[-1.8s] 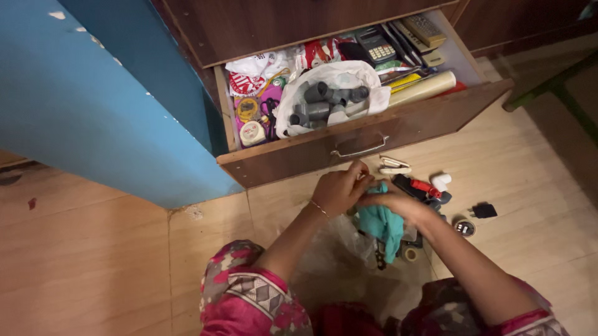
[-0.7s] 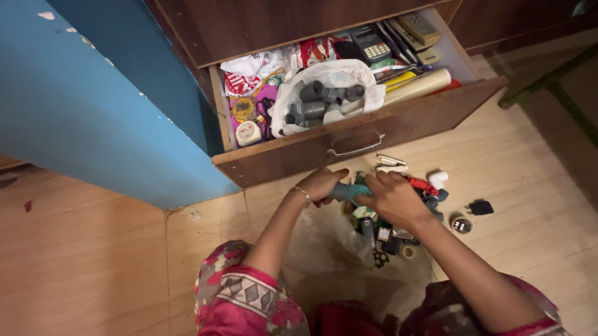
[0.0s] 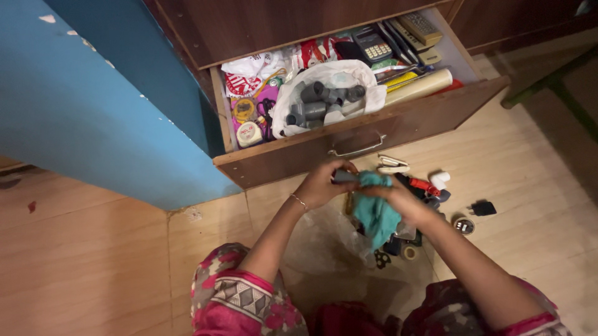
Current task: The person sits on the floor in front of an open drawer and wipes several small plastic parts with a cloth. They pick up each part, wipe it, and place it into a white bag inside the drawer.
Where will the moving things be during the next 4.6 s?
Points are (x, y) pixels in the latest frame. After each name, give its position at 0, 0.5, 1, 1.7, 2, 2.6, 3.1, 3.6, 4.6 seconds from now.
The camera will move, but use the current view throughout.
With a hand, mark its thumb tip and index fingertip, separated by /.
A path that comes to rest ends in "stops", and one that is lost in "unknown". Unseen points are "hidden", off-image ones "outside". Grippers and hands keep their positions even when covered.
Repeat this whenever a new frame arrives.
teal cloth: (377, 210) (363, 196) (371, 221) (361, 195) (359, 191) (359, 202) (366, 214) (365, 192) (359, 176)
gray plastic pipe fitting: (345, 176) (347, 190) (347, 187) (346, 184) (342, 190) (350, 183) (347, 178) (349, 184) (344, 177)
left hand: (356, 187)/(355, 174) (341, 193)/(354, 182) (350, 199)/(359, 187) (342, 185)/(352, 176) (347, 202)/(353, 189) (343, 191)/(354, 175) (345, 183)/(356, 170) (351, 195)/(357, 176) (340, 158)/(338, 177)
right hand: (367, 193)/(357, 184) (374, 213)/(361, 194) (355, 209)/(353, 208) (370, 210)/(363, 198) (376, 204)/(363, 196) (365, 208)/(356, 188) (360, 200)/(354, 197) (372, 205)/(359, 185) (369, 189)/(362, 185)

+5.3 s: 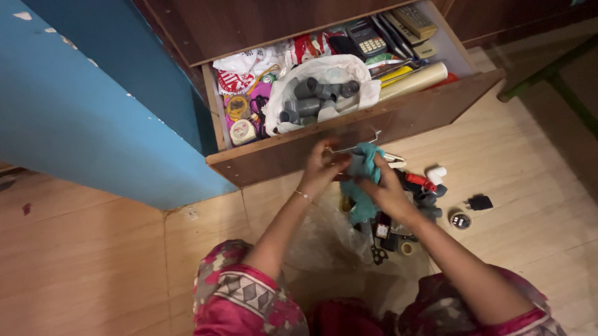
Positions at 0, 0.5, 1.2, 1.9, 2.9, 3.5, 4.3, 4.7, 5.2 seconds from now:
teal cloth: (363, 183) (357, 162) (366, 168) (379, 205) (371, 195) (374, 182) (373, 158) (381, 179) (364, 194)
gray plastic pipe fitting: (351, 165) (342, 160) (354, 161) (363, 173) hidden (371, 152) (353, 138) (363, 148) (358, 160)
left hand: (345, 162)/(338, 145) (344, 161)/(345, 160) (349, 164)/(346, 161) (352, 176)/(356, 170) (351, 179)/(355, 172) (364, 169)/(364, 162) (343, 140)/(346, 140) (352, 150)/(352, 149) (349, 154)/(352, 155)
right hand: (358, 182)/(359, 153) (359, 179)/(358, 163) (358, 178)/(368, 164) (360, 191)/(353, 179) (355, 189)/(357, 176) (381, 146)/(371, 151) (375, 155)/(377, 146) (373, 162)/(368, 153) (354, 178)/(350, 169)

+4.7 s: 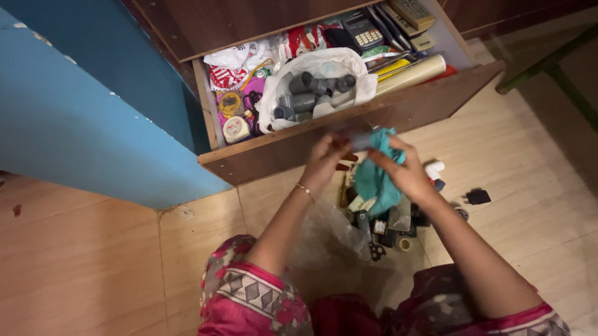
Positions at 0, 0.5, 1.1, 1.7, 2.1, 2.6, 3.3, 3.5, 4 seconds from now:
teal cloth: (378, 173) (361, 189) (361, 170) (359, 159) (355, 163) (372, 185) (372, 157) (361, 153) (371, 185)
gray plastic pipe fitting: (360, 142) (355, 154) (348, 154) (346, 147) (345, 142) (356, 149) (350, 156) (340, 152) (350, 154)
left hand: (348, 144)/(349, 143) (346, 148)/(349, 149) (346, 150)/(337, 151) (344, 145)/(341, 148) (346, 144)/(339, 143) (352, 161)/(348, 140) (357, 169)/(348, 146) (350, 161)/(347, 145) (354, 166)/(345, 154)
right hand: (369, 156)/(365, 147) (351, 172)/(347, 163) (360, 181)/(356, 165) (365, 173)/(357, 160) (353, 175)/(353, 161) (376, 151)/(363, 151) (362, 152)/(363, 144) (359, 165)/(357, 148) (364, 158)/(358, 160)

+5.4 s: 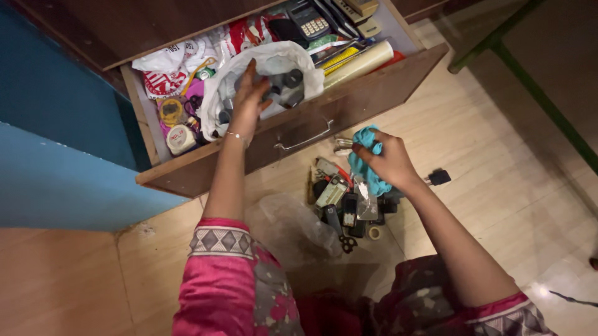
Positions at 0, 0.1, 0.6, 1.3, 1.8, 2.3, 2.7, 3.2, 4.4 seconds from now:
teal cloth: (368, 161) (370, 157) (406, 155) (415, 170) (445, 194) (426, 189) (400, 193) (400, 193) (341, 188)
gray plastic pipe elbow: hidden hidden (396, 196) (396, 196) (396, 196) (396, 196) hidden hidden (313, 174)
left hand: (264, 85)/(254, 63) (262, 87)/(259, 73) (280, 132)/(266, 98) (271, 104)/(265, 102) (324, 159)/(316, 151) (314, 232)/(295, 230) (295, 230)/(293, 219) (296, 220)/(292, 207) (312, 188)/(304, 172)
right hand: (357, 149)/(358, 145) (361, 146)/(361, 140) (396, 140)/(396, 134) (403, 162)/(411, 155) (434, 184)/(433, 170) (419, 199)/(424, 190) (401, 202)/(404, 194) (399, 200)/(401, 189) (341, 174)/(337, 165)

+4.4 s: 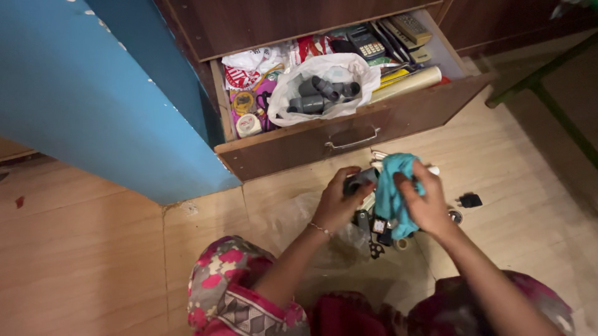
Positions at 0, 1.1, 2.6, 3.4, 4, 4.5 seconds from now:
teal cloth: (397, 191) (363, 192) (380, 167) (365, 180) (378, 200) (368, 184)
gray plastic pipe elbow: (361, 180) (347, 166) (332, 151) hidden hidden (358, 177)
left hand: (371, 188)/(361, 174) (356, 167)/(345, 145) (348, 163)/(328, 131) (342, 180)/(360, 163) (351, 180)/(369, 162) (354, 188)/(371, 158)
right hand: (399, 178)/(395, 170) (358, 201)/(360, 186) (380, 164)/(376, 157) (368, 198)/(369, 185) (367, 179)/(359, 176) (362, 185)/(375, 182)

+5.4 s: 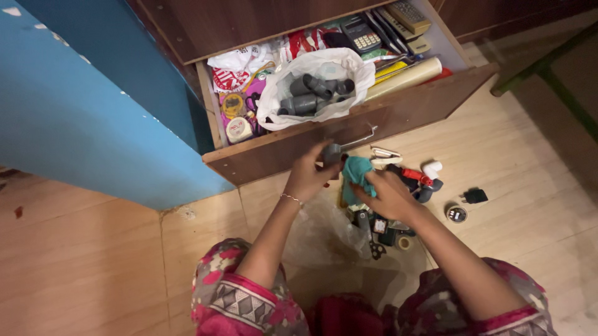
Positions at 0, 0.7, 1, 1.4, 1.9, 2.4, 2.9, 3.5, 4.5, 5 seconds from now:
teal cloth: (358, 177) (371, 204) (366, 192) (364, 177) (370, 205) (363, 198) (363, 199) (360, 201) (366, 169) (366, 176)
gray plastic pipe elbow: (332, 155) (347, 163) (347, 160) (343, 169) (352, 164) (352, 167) (349, 164) (352, 169) (348, 178) (352, 176)
left hand: (340, 166)/(332, 140) (348, 173)/(353, 151) (350, 170)/(343, 146) (338, 161)/(341, 158) (357, 172)/(352, 147) (351, 170)/(351, 156) (352, 167)/(349, 150) (349, 173)/(348, 159) (354, 188)/(352, 171) (348, 185)/(356, 165)
right hand: (356, 189)/(362, 185) (366, 171)/(353, 176) (358, 169)/(353, 177) (382, 188)/(376, 181) (362, 194)/(352, 188) (355, 187)/(352, 186) (353, 195)/(347, 191) (351, 193)/(348, 193) (364, 184)/(361, 175) (362, 194)/(363, 185)

